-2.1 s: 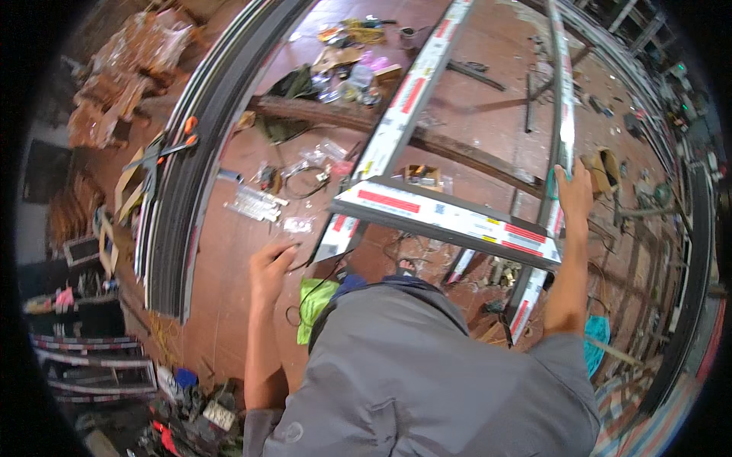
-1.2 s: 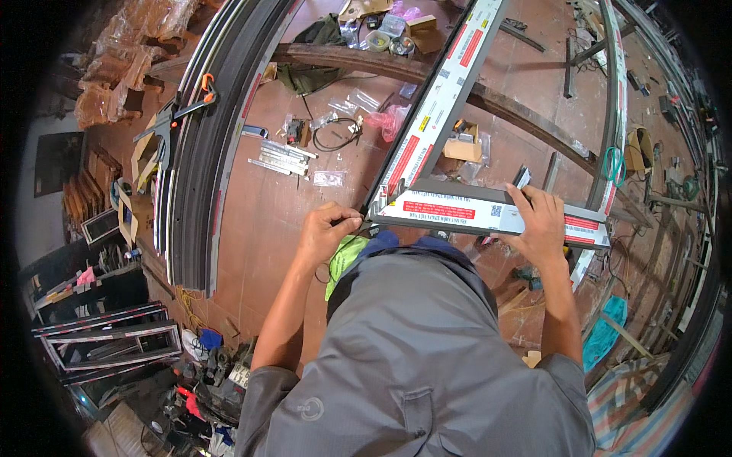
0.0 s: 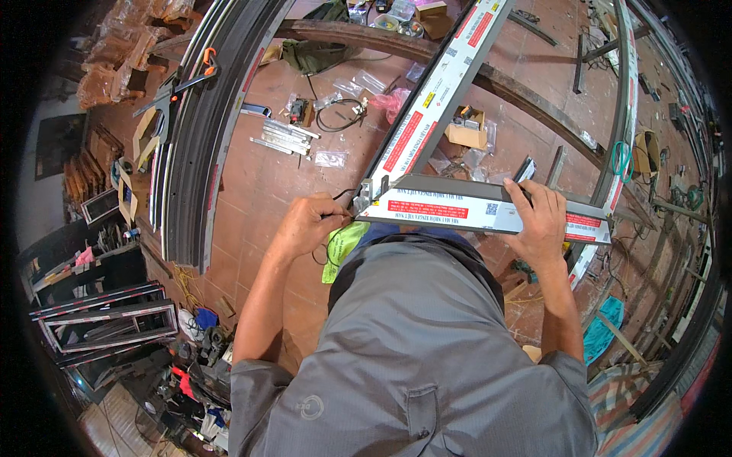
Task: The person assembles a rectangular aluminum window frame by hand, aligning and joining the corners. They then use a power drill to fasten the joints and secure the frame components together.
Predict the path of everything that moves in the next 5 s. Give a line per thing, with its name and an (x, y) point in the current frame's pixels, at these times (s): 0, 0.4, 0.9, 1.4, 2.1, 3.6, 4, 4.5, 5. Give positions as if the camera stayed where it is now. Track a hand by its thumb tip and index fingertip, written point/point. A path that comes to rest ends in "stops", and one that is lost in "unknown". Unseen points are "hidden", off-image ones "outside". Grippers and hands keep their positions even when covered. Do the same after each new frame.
short mitred aluminum profile: (485, 210) (483, 195) (470, 193) (472, 199) (455, 198) (468, 205) (499, 201) (492, 196) (496, 195)
thin black rubber gasket strip: (343, 206) (341, 183) (333, 183) (334, 186) (332, 200) (326, 192) (343, 180) (342, 180) (372, 171)
left hand: (342, 220)/(345, 214) (342, 193)/(343, 186) (329, 187)/(332, 181) (330, 193)/(333, 192) (334, 204)/(336, 202) (321, 199)/(314, 200) (338, 189)/(334, 186) (341, 183)/(336, 181) (374, 169)/(374, 175)
right hand: (499, 228)/(509, 180) (491, 221)/(506, 167) (475, 221)/(488, 161) (479, 230)/(488, 168) (467, 235)/(461, 159) (467, 229)/(476, 172) (486, 220)/(502, 167) (487, 217)/(505, 163) (408, 213)/(411, 202)

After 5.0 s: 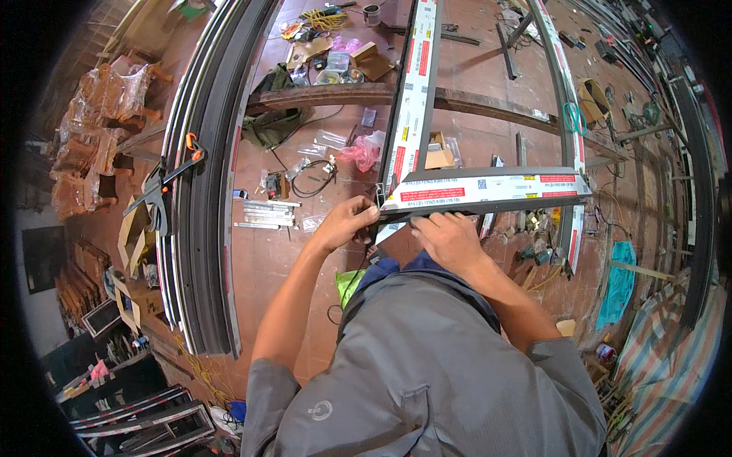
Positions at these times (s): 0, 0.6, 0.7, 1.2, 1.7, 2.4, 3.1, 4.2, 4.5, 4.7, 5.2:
short mitred aluminum profile: (485, 192) (487, 193) (485, 190) (487, 189) (481, 187) (476, 186) (476, 188) (480, 191) (484, 191) (483, 192) (479, 171)
thin black rubber gasket strip: (374, 211) (383, 214) (372, 215) (361, 239) (333, 231) (335, 241) (333, 242) (356, 242) (365, 237) (365, 237) (364, 229)
left hand: (377, 208)/(375, 215) (386, 205)/(371, 222) (381, 203)/(369, 220) (374, 202)/(361, 215) (324, 227)/(325, 224) (315, 229)/(314, 225) (311, 230)/(308, 232) (320, 231)/(322, 230) (324, 229)/(327, 231) (325, 229)/(329, 229) (323, 209)/(324, 207)
right hand: (419, 235)/(418, 225) (431, 222)/(434, 223) (453, 221)/(456, 219) (564, 210)/(560, 209) (565, 205)/(569, 201) (567, 203)/(576, 201) (571, 205)/(576, 202) (573, 207)/(575, 203) (574, 207)/(576, 203) (573, 207)/(574, 203) (576, 185)/(570, 185)

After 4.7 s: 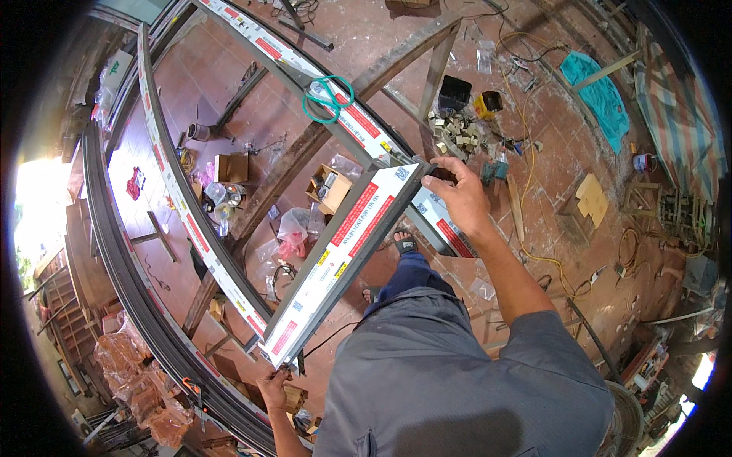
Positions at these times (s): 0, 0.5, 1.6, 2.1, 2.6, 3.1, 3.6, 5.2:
short mitred aluminum profile: (336, 262) (318, 247) (323, 250) (318, 261) stops
green-handled scissors: (320, 94) (320, 94) (320, 94) (320, 94) (342, 82) (362, 341) (354, 385) (320, 390)
thin black rubber gasket strip: (312, 348) (308, 343) (283, 351) (284, 351) (286, 352) (282, 349) (281, 350) (289, 347)
left hand: (283, 371)/(285, 369) (271, 361)/(271, 358) (277, 354)/(279, 353) (283, 355)/(283, 353) (285, 349)/(286, 345) (287, 347)/(287, 347) (284, 349)/(286, 348) (291, 350)/(294, 346)
right hand: (426, 182)/(432, 165) (413, 148)/(410, 150) (430, 134)/(425, 138) (355, 92)/(363, 77) (326, 74)/(326, 66) (361, 357)/(367, 327) (350, 394)/(362, 377) (312, 391)/(326, 383)

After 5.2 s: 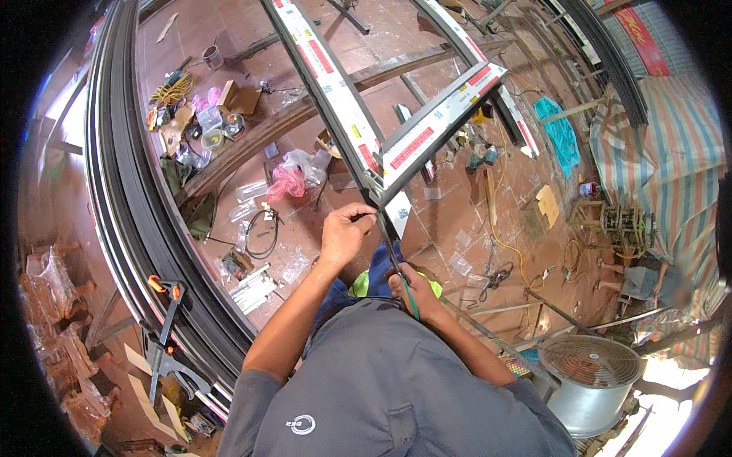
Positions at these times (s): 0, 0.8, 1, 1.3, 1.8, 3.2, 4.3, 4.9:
green-handled scissors: (400, 274) (389, 272) (388, 272) (388, 267) (420, 275) (506, 72) (511, 72) (507, 68)
thin black rubber gasket strip: (366, 215) (370, 214) (370, 212) (369, 211) (342, 213) (378, 235) (360, 217) (362, 215)
left hand: (370, 216)/(372, 214) (372, 215)/(372, 211) (372, 214)/(373, 210) (373, 211)/(372, 207) (358, 207)/(358, 211) (350, 227)/(347, 227) (364, 211)/(362, 211) (370, 213)/(359, 212)
right hand: (390, 277)/(392, 278) (377, 268)/(382, 276) (377, 265)/(381, 277) (376, 262)/(383, 277) (406, 270)/(406, 272) (497, 79)/(498, 67) (499, 77)/(499, 67) (505, 71)/(501, 61)

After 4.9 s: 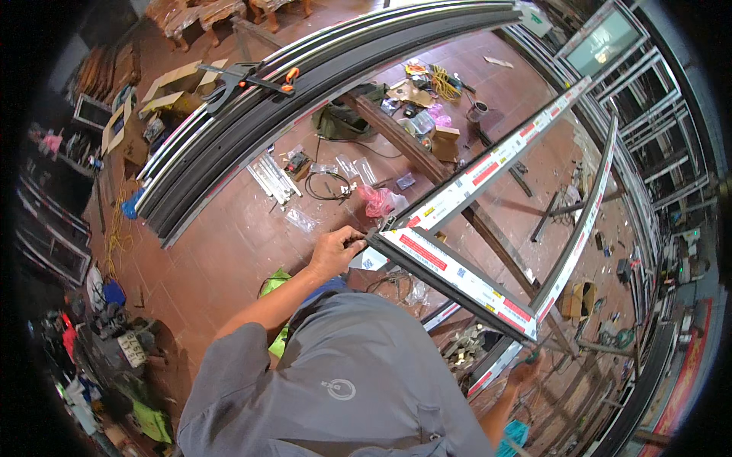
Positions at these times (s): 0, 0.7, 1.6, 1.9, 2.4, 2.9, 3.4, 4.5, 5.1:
short mitred aluminum profile: (460, 281) (460, 281) (460, 281) (457, 287) (434, 320) (357, 337) (374, 349) (410, 364) (414, 367)
green-handled scissors: (538, 352) (481, 192) (472, 193) stops
thin black rubber gasket strip: (357, 240) (309, 252) (311, 229) (319, 231) (315, 284) hidden hidden hidden hidden
long mitred aluminum profile: (590, 217) (590, 217) (590, 217) (590, 217) (590, 217) (590, 217) (550, 301) (549, 329) (549, 329)
left hand: (360, 246)/(359, 237) (312, 250)/(313, 250) (306, 217)/(306, 228) (323, 244)/(321, 251) (318, 286)/(321, 276) (345, 296)/(348, 286) (351, 313)/(356, 309) (377, 320)/(375, 316) (382, 328)/(378, 323)
right hand: (534, 354)/(543, 347) (472, 200)/(485, 193) (474, 257)/(493, 245) (462, 315)/(497, 279) (421, 335)/(461, 309) (462, 385)/(494, 378) (482, 395)/(475, 384) (452, 408)/(451, 402) (454, 409)/(458, 403)

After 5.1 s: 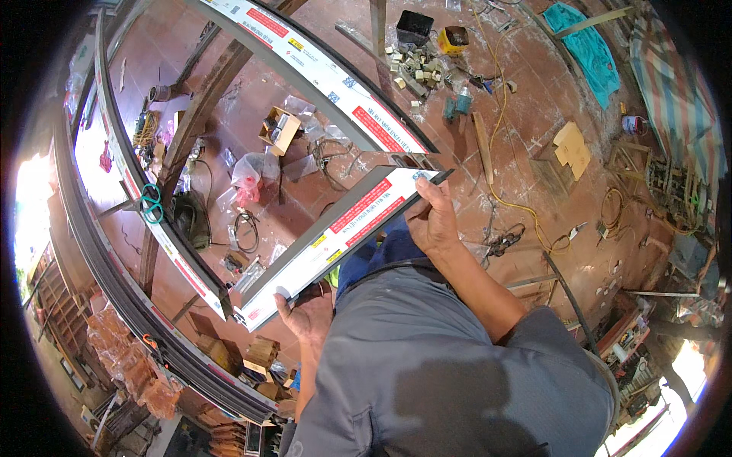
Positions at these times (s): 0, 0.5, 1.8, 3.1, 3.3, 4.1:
short mitred aluminum profile: (334, 242) (332, 243) (332, 231) (327, 229) (331, 231) (325, 221)
right hand: (419, 181)/(420, 163) (419, 180)/(419, 159) (410, 169)/(415, 156) (426, 139)/(416, 137) (451, 137)/(422, 130) (424, 158)/(422, 155)

